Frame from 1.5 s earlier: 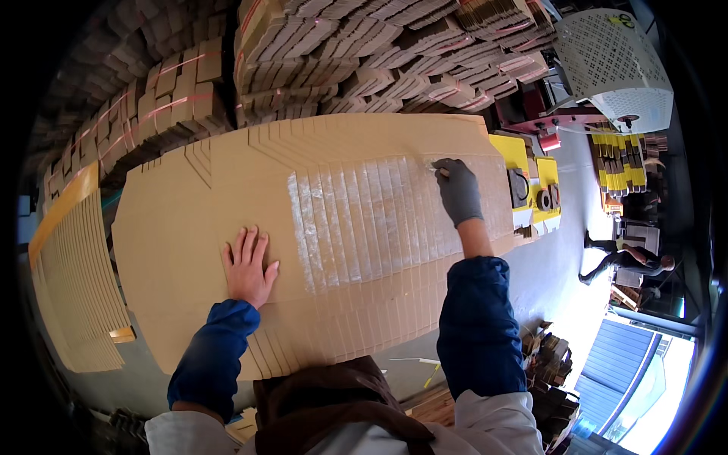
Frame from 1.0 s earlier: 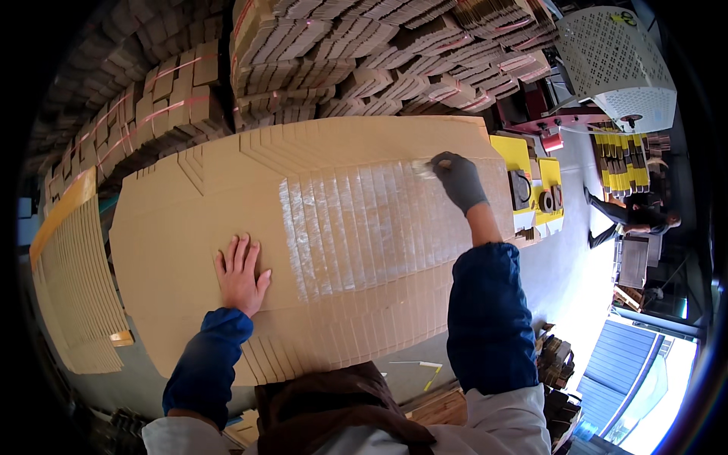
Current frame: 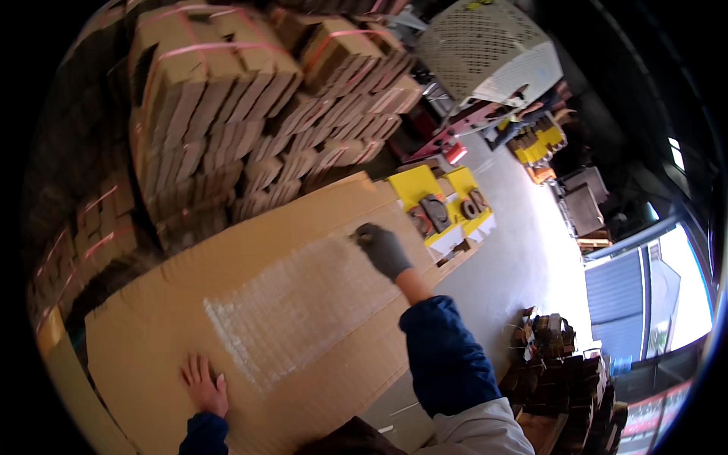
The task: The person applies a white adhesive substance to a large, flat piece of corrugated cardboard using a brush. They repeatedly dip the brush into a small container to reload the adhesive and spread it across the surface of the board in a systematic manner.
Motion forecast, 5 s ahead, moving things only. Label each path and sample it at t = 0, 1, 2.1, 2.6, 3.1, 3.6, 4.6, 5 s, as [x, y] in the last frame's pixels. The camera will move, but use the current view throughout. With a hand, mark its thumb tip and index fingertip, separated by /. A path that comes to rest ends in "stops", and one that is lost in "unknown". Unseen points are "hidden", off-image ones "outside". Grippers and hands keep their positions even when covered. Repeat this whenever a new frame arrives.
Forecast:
small glue brush with wooden handle: [359, 238] [337, 229] [244, 278] [213, 291] [241, 276] [260, 283] [280, 268] [231, 321]
right hand: [359, 242]/[356, 235] [337, 231]/[336, 229] [245, 276]/[245, 274] [213, 287]/[215, 284] [238, 272]/[241, 269] [263, 283]/[256, 279] [290, 282]/[285, 277] [250, 334]/[238, 325]

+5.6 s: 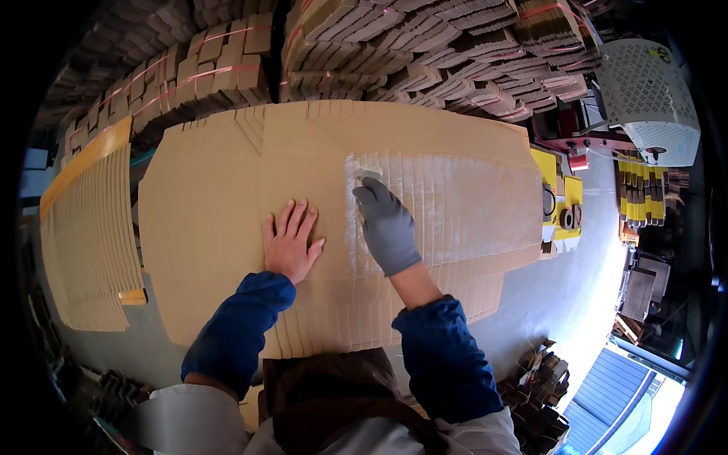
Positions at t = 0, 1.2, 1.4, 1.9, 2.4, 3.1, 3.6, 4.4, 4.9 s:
small glue brush with wooden handle: [367, 180] [375, 210] [369, 190] [353, 246] [413, 217] [396, 262] [399, 275] [399, 271] [366, 281]
right hand: [366, 202]/[362, 192] [379, 235]/[376, 224] [376, 212]/[372, 202] [374, 263]/[367, 247] [399, 237]/[401, 224] [399, 285]/[397, 271] [395, 304]/[392, 292] [386, 302]/[383, 293] [363, 316]/[359, 306]

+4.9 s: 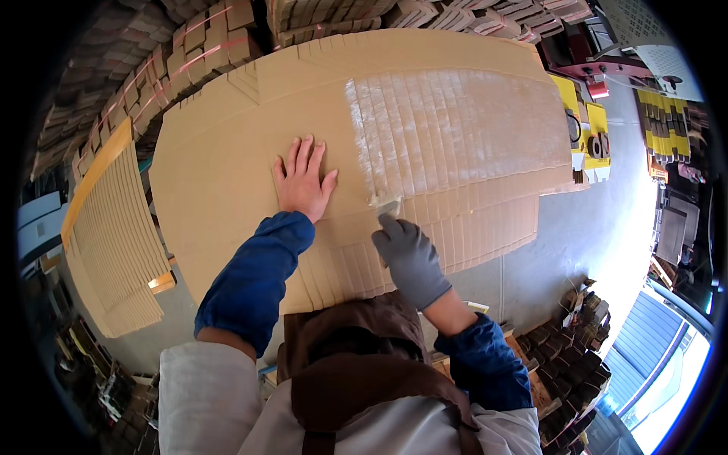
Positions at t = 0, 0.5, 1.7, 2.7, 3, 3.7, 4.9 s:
small glue brush with wooden handle: [388, 209] [386, 208] [438, 137] [468, 80] [454, 73] [483, 94] [502, 180]
right hand: [390, 248]/[383, 238] [387, 247]/[379, 234] [439, 155]/[437, 144] [469, 96]/[466, 92] [455, 92]/[452, 87] [484, 108]/[478, 99] [497, 209]/[492, 198]

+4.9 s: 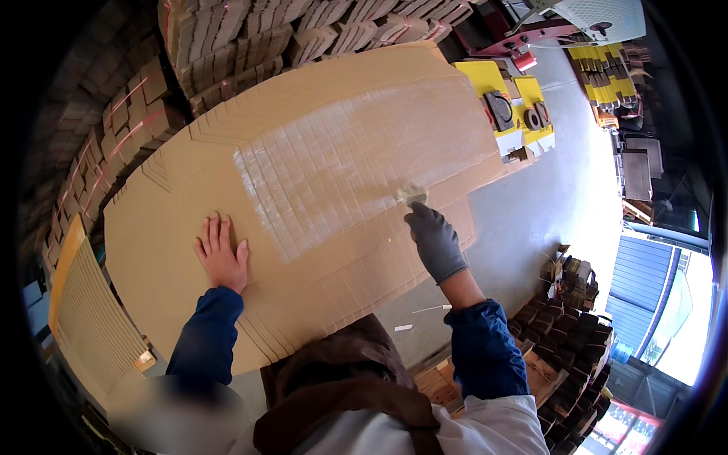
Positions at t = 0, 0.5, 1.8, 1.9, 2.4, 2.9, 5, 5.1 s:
small glue brush with wooden handle: [414, 199] [438, 182] [442, 162] [416, 172] [500, 152] [445, 154] [411, 88] [404, 91]
left hand: [242, 243]/[225, 219] [240, 244]/[223, 219] [238, 243]/[223, 218] [234, 244]/[219, 220] [215, 254]/[202, 228] [218, 256]/[205, 230] [230, 256]/[213, 229] [231, 256]/[214, 229]
right hand: [415, 230]/[408, 221] [435, 205]/[431, 196] [447, 182]/[442, 173] [436, 195]/[429, 183] [497, 170]/[494, 160] [466, 167]/[462, 159] [425, 82]/[423, 82] [417, 83]/[415, 84]

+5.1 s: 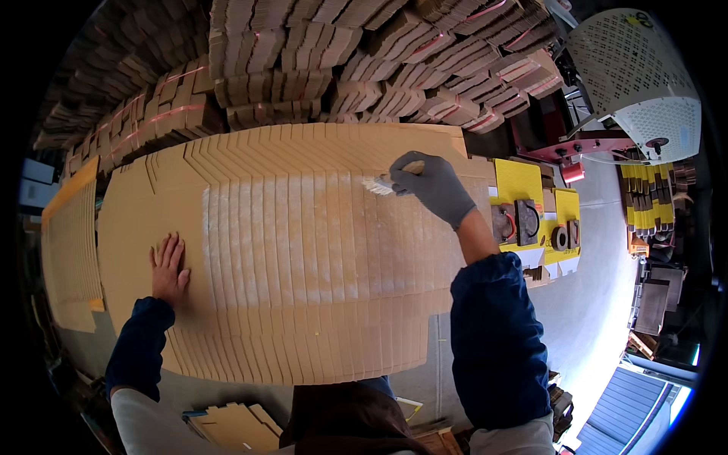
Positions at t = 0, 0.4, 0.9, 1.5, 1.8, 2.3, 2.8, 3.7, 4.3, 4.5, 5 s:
small glue brush with wooden handle: [386, 182] [388, 179] [409, 176] [326, 176] [275, 179] [514, 253] [506, 308] [269, 169] [210, 188] [249, 178] [330, 187]
left hand: [185, 272]/[179, 242] [187, 275]/[181, 245] [188, 277]/[183, 246] [193, 276]/[186, 247] [192, 276]/[185, 247] [192, 271]/[185, 242] [180, 248]/[177, 234] [191, 253]/[184, 240] stops
right hand: [403, 177]/[403, 177] [399, 174]/[400, 173] [409, 175]/[409, 174] [333, 170]/[338, 170] [278, 178]/[282, 175] [507, 254]/[510, 254] [517, 301]/[514, 302] [266, 162]/[270, 163] [211, 175]/[216, 176] [238, 169]/[245, 170] [338, 180]/[339, 181]

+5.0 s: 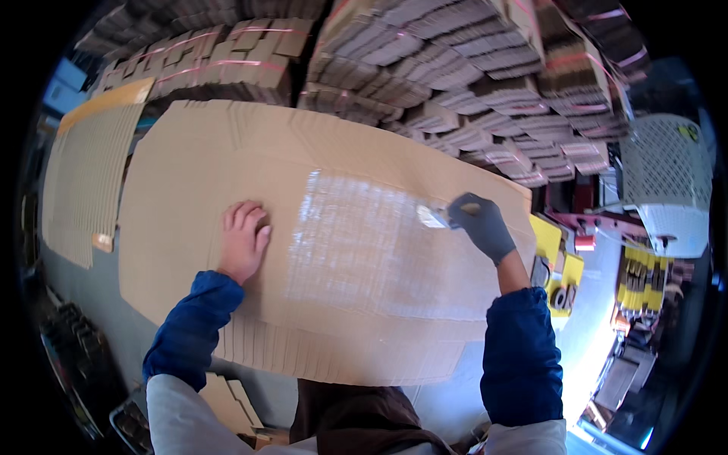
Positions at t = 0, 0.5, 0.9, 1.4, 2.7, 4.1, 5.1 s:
small glue brush with wooden handle: [444, 216] [540, 330] [511, 382] [451, 388] [428, 374] [309, 416] [65, 284]
small green container of white glue: hidden hidden [438, 310] [438, 310] [436, 315] [190, 406] [73, 276]
left hand: [265, 231]/[262, 216] [255, 216]/[251, 204] [432, 380]/[427, 378] [419, 341]/[418, 340] [416, 315]/[414, 305] [201, 405]/[193, 386] [86, 281]/[90, 263]
right hand: [454, 213]/[453, 214] [546, 333]/[545, 332] [516, 384]/[516, 383] [455, 391]/[453, 390] [432, 380]/[431, 379] [330, 425]/[327, 418] [71, 301]/[67, 293]

